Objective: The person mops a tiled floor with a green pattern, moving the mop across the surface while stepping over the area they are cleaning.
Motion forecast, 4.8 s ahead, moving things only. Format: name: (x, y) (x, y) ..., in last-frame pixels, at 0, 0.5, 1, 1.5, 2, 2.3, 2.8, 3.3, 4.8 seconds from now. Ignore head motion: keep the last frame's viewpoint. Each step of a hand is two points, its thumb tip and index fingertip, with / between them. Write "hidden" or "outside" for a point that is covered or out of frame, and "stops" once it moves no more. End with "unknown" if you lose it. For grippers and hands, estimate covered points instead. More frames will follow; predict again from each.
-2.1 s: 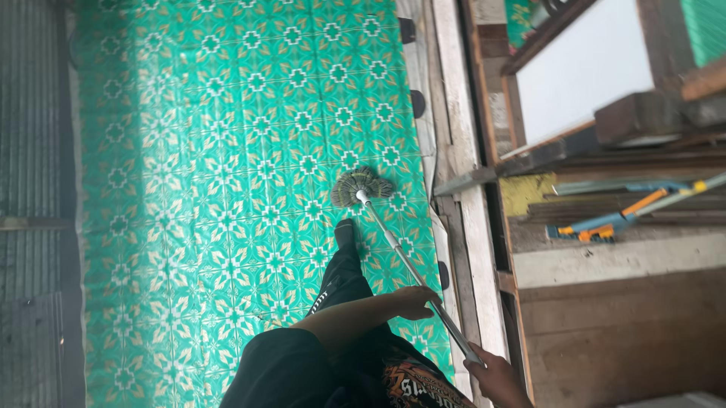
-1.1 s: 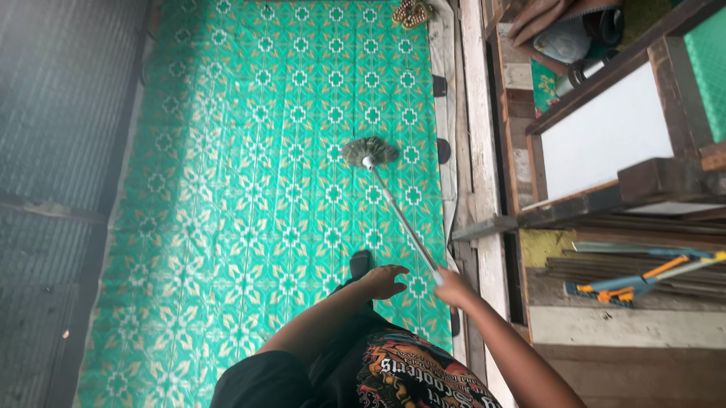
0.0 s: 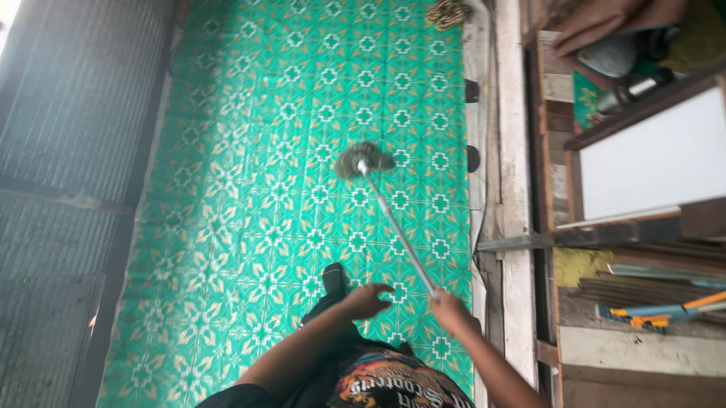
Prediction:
string mop with metal handle: (386, 209) (352, 150) (339, 216) (319, 310) (302, 245) (293, 185) (283, 140) (278, 171) (244, 127)
left hand: (390, 306)/(393, 291) (335, 271)/(339, 259) (354, 304)/(365, 285) outside/(358, 405) (305, 342)/(317, 327) (258, 281)/(269, 269) (229, 241)/(239, 230) (255, 263)/(268, 254) (236, 215)/(248, 206)
right hand: (428, 298)/(433, 287) (377, 228)/(389, 221) (369, 317)/(377, 308) outside (323, 362)/(334, 339) (311, 286)/(322, 265) (301, 219)/(314, 201) (294, 281)/(308, 252) (265, 213)/(278, 199)

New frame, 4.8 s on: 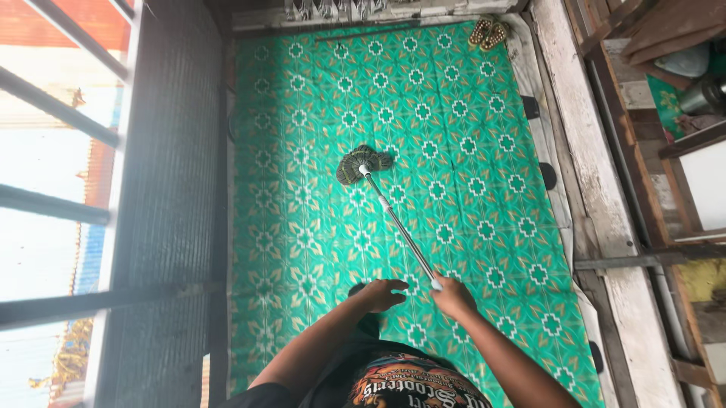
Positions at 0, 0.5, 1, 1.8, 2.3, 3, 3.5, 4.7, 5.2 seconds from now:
string mop with metal handle: (386, 205) (361, 135) (361, 79) (336, 164) (321, 229) (323, 254) (320, 157) (297, 248) (310, 144)
left hand: (404, 300)/(407, 286) (379, 239)/(379, 230) (378, 161)/(374, 157) (355, 232)/(358, 235) (314, 315)/(307, 298) (323, 342)/(314, 322) (334, 198)/(333, 189) (293, 349)/(285, 327) (318, 214)/(317, 196)
right hand: (431, 293)/(434, 273) (397, 204)/(400, 187) (394, 136)/(398, 124) (342, 248)/(350, 234) (374, 279)/(373, 277) (399, 326)/(395, 318) (388, 266)/(386, 263) (370, 312)/(368, 307) (424, 281)/(421, 277)

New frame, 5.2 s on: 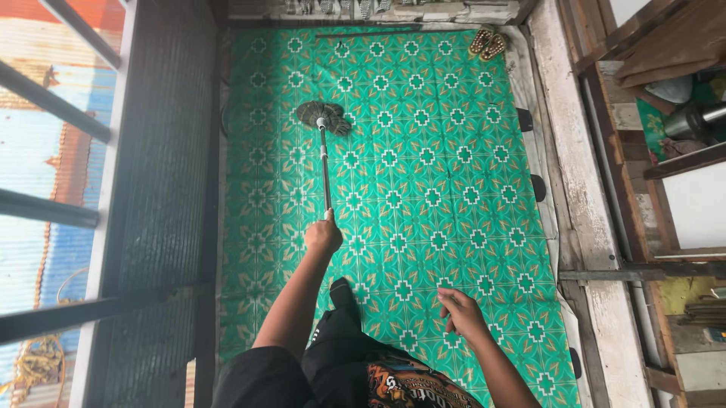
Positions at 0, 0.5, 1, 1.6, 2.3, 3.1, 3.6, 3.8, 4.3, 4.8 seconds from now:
string mop with metal handle: (323, 154) (310, 193) (297, 334) (284, 346) (267, 202) (297, 325) (292, 368) outside outside (259, 384)
left hand: (331, 226)/(329, 207) (307, 274)/(300, 255) outside outside (281, 286)/(272, 276) outside outside outside outside outside
right hand: (442, 298)/(438, 293) (426, 299)/(423, 293) (394, 375)/(390, 365) (372, 389)/(368, 378) (389, 339)/(387, 332) (384, 394)/(379, 385) outside outside outside outside

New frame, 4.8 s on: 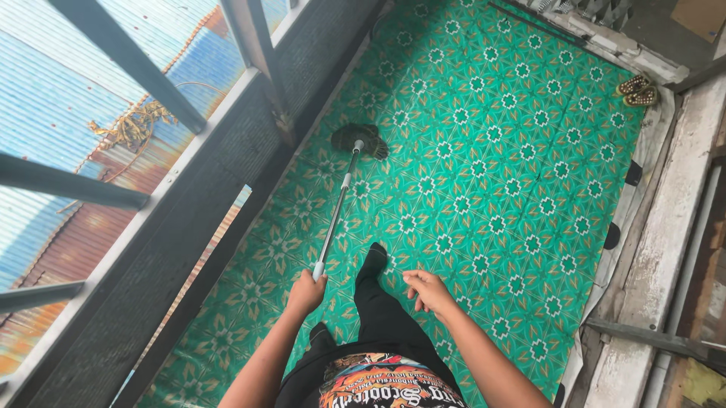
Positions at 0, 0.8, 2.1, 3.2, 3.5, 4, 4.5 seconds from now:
string mop with metal handle: (346, 182) (391, 85) (405, 50) (361, 225) (362, 287) (385, 399) (387, 380)
left hand: (323, 275)/(310, 275) (366, 161)/(353, 165) (374, 124)/(358, 132) (343, 322)/(338, 330) (371, 379)/(361, 391) outside outside
right hand: (407, 277)/(403, 275) (459, 163)/(453, 165) (480, 107)/(472, 112) (394, 315)/(389, 311) (394, 380)/(389, 371) outside outside

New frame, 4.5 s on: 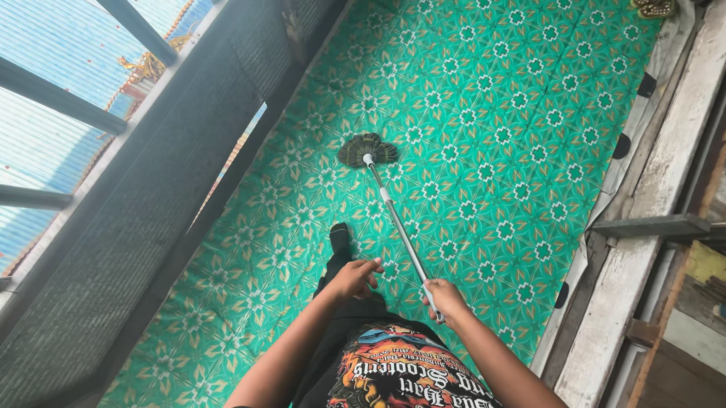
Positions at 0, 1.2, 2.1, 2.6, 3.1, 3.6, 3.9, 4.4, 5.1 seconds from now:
string mop with metal handle: (386, 196) (364, 10) outside outside outside outside outside outside outside
left hand: (378, 260)/(382, 271) (343, 88)/(344, 100) outside outside outside outside outside outside outside
right hand: (428, 281)/(425, 286) (405, 64)/(409, 65) outside outside outside outside outside outside outside

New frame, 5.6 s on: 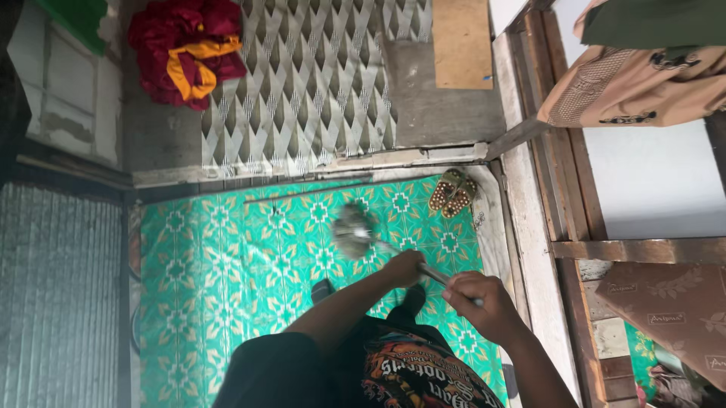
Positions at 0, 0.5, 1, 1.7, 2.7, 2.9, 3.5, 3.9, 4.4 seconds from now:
string mop with metal handle: (388, 249) (334, 257) (233, 278) (403, 341) outside outside outside outside outside
left hand: (422, 273)/(424, 266) (376, 271)/(377, 262) (295, 278)/(288, 268) (428, 352)/(427, 342) outside/(262, 398) outside/(256, 399) outside outside outside
right hand: (446, 297)/(454, 306) (401, 286)/(405, 300) (292, 296)/(293, 303) outside outside outside outside outside outside

